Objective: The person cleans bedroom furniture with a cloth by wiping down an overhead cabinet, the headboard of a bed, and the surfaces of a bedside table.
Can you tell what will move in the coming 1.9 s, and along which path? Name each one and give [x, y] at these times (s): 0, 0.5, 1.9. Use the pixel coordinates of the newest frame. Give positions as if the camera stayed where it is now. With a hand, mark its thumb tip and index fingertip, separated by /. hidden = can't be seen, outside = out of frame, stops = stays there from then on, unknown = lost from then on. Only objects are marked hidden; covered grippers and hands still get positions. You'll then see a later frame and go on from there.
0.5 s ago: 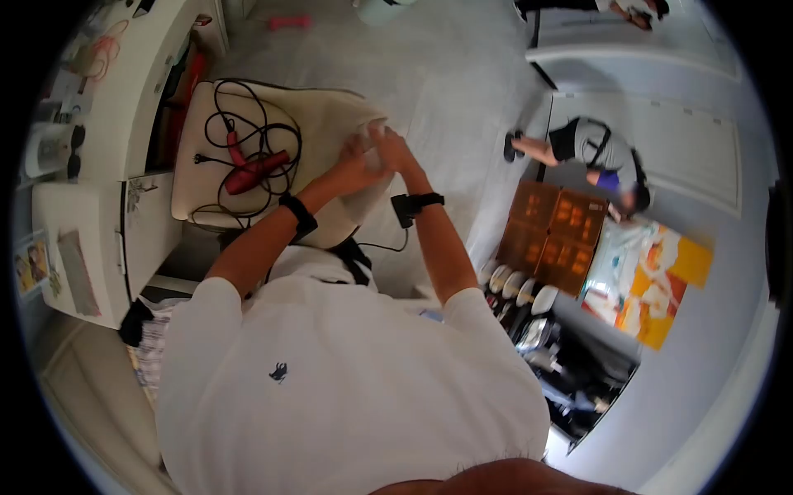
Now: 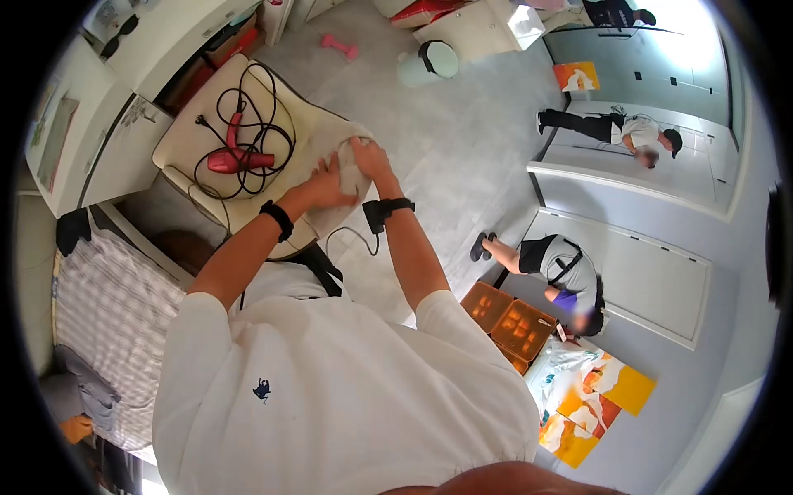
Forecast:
beige cleaning cloth: [349, 170] [328, 189] [337, 165]
left hand: [357, 202]/[331, 154] [329, 236]/[317, 182] [373, 188]/[369, 154]
right hand: [351, 138]/[365, 147] [335, 173]/[363, 169] [364, 166]/[335, 150]

